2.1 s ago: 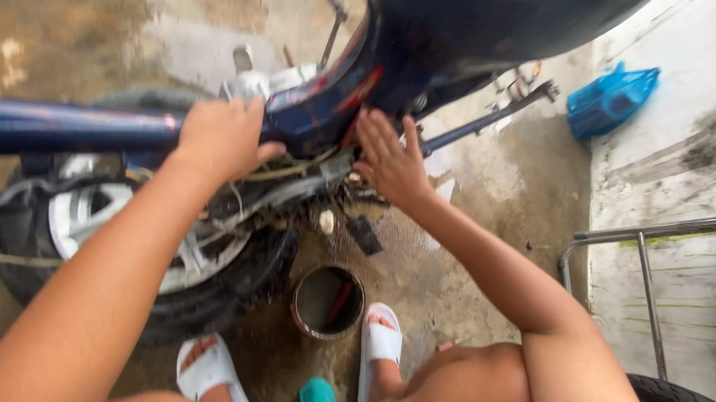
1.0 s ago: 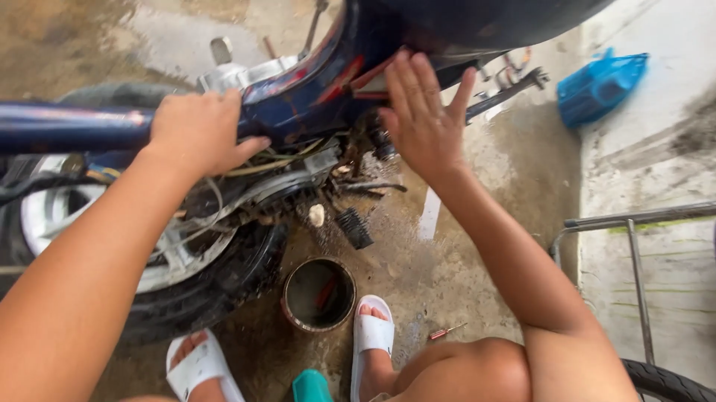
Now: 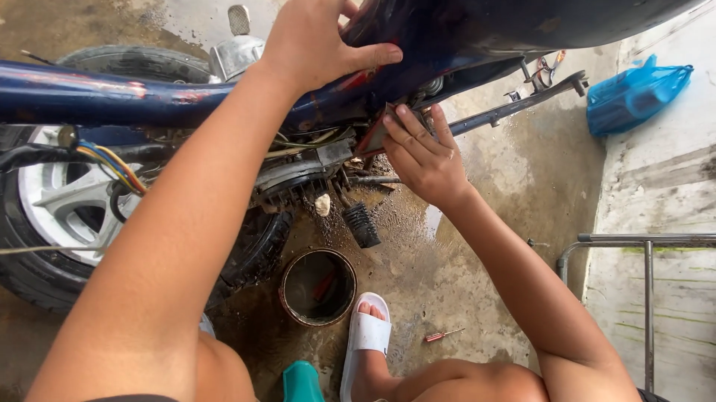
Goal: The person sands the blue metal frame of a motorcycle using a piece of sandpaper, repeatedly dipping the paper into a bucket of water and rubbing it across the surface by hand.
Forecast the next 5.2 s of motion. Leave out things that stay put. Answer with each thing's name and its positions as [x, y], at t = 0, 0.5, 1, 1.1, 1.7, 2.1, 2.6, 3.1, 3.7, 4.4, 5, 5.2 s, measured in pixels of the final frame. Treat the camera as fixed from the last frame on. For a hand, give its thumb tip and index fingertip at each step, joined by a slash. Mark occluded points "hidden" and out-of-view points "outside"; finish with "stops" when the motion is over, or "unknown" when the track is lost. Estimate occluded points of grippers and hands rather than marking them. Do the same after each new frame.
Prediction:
folded reddish-brown sandpaper: [377, 132] [397, 71] [357, 72] [369, 70] [352, 79] [372, 76] [343, 97] [340, 101] [345, 93] [366, 67] [386, 56] [384, 40]
left hand: [394, 57]/[363, 7] [341, 103]/[327, 8] [299, 145]/[257, 95] [301, 153]/[261, 108] [299, 147]/[261, 103] [306, 158]/[267, 114] [302, 139]/[263, 101] [305, 145]/[267, 103] [301, 144]/[266, 106] [296, 146]/[263, 108] [302, 143]/[262, 101] [303, 142]/[262, 103]
right hand: [382, 142]/[384, 143] [398, 99]/[381, 88] [369, 96]/[361, 72] [354, 104]/[358, 93] [365, 112]/[364, 96] [357, 112]/[362, 96] [343, 115]/[350, 96] [347, 120]/[356, 87] [349, 117]/[363, 104] [337, 108]/[360, 79] [365, 89]/[377, 49] [359, 96]/[382, 41]

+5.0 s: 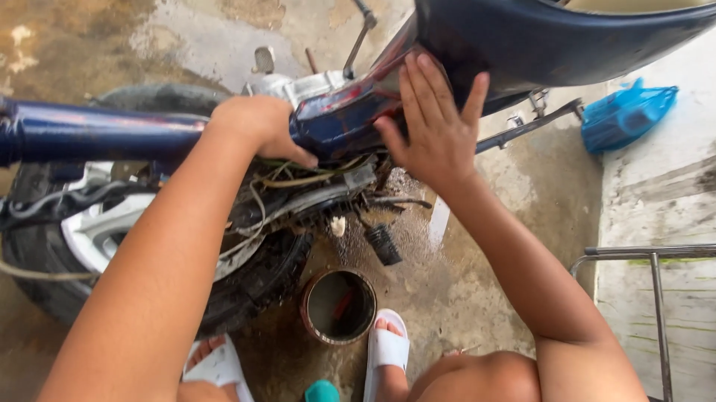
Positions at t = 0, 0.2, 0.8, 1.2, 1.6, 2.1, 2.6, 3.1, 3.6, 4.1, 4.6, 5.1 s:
folded reddish-brown sandpaper: [398, 84] [397, 70] [392, 80] outside outside [434, 32] [503, 142] [373, 268] [325, 315] outside [457, 1] outside
left hand: [319, 165]/[279, 126] [320, 165]/[279, 128] [322, 160]/[279, 132] [323, 166]/[286, 125] [328, 164]/[291, 129] [325, 168]/[292, 135] [318, 171]/[285, 140] [325, 181]/[287, 148] [318, 179]/[282, 148] [323, 163]/[286, 130] stops
right hand: [379, 115]/[390, 78] [373, 120]/[395, 71] [359, 146]/[402, 78] [381, 75]/outside [394, 65]/outside [437, 48]/[434, 15] [501, 174]/[498, 151] [333, 330]/[334, 322] [335, 326]/[329, 319] [453, 50]/[454, 4] [407, 88]/outside [401, 63]/outside

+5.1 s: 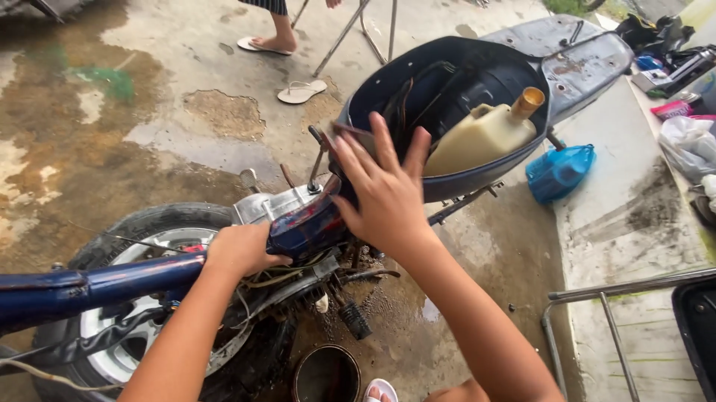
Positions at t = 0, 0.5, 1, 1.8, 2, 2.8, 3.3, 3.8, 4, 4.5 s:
folded reddish-brown sandpaper: [354, 141] [371, 155] [357, 137] [344, 120] [341, 89] [343, 100] [356, 132] [366, 151] [353, 128] [363, 151]
right hand: [334, 192]/[339, 135] [358, 204]/[356, 150] [341, 194]/[343, 135] [279, 174]/[334, 113] [274, 142]/[328, 90] [279, 146]/[335, 97] [297, 192]/[341, 128] [332, 210]/[351, 144] [320, 190]/[339, 127] [333, 211]/[353, 140]

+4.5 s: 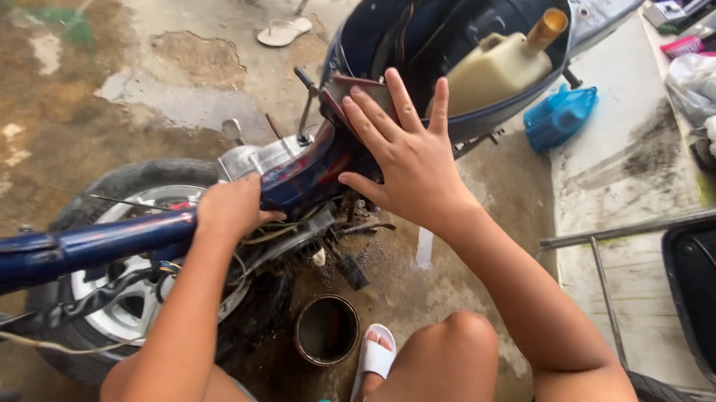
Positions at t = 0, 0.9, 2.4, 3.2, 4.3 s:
folded reddish-brown sandpaper: [356, 100] [333, 43] [329, 42] [490, 147] [345, 309]
right hand: [324, 169]/[343, 87] [276, 120]/[317, 46] [279, 112]/[319, 49] [478, 183]/[479, 156] [372, 315]/[342, 314]

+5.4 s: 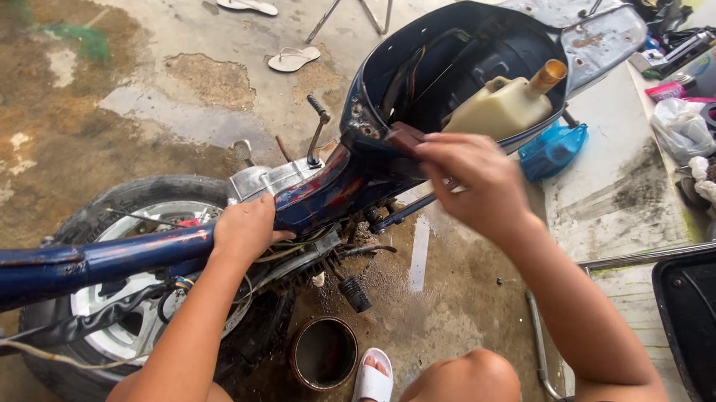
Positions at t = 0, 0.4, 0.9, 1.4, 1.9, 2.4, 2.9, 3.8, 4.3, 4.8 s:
folded reddish-brown sandpaper: [408, 140] [424, 150] [387, 136] [368, 128] [384, 151] [383, 150] [370, 136] [350, 336] [321, 346] [319, 344]
right hand: [429, 167]/[418, 152] [433, 164]/[428, 147] [397, 166]/[402, 144] [383, 162]/[387, 141] [392, 176]/[393, 151] [395, 177]/[393, 146] [388, 170]/[384, 137] [363, 336]/[346, 333] [315, 370]/[311, 350] [325, 325]/[314, 330]

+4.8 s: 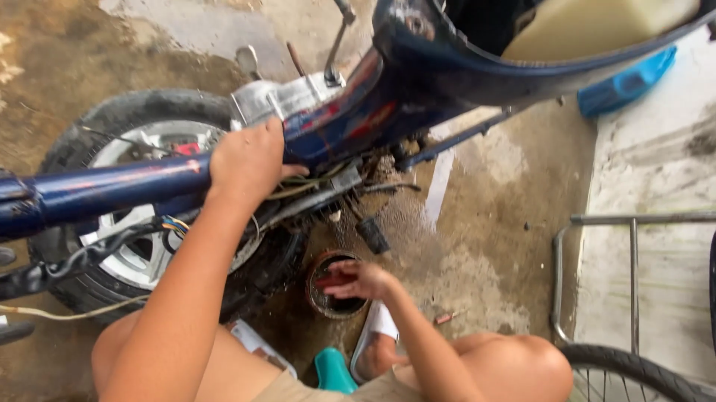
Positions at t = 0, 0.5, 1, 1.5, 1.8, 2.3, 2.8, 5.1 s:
folded reddish-brown sandpaper: [336, 280] [380, 268] [499, 42] [452, 61] [462, 54] [460, 39] [444, 26] [409, 2]
right hand: [343, 263]/[331, 266] [405, 257]/[381, 251] [501, 85]/[516, 25] [499, 91]/[437, 63] [497, 58]/[455, 39] [468, 41]/[462, 26] [453, 32]/[449, 29] outside/[477, 7]

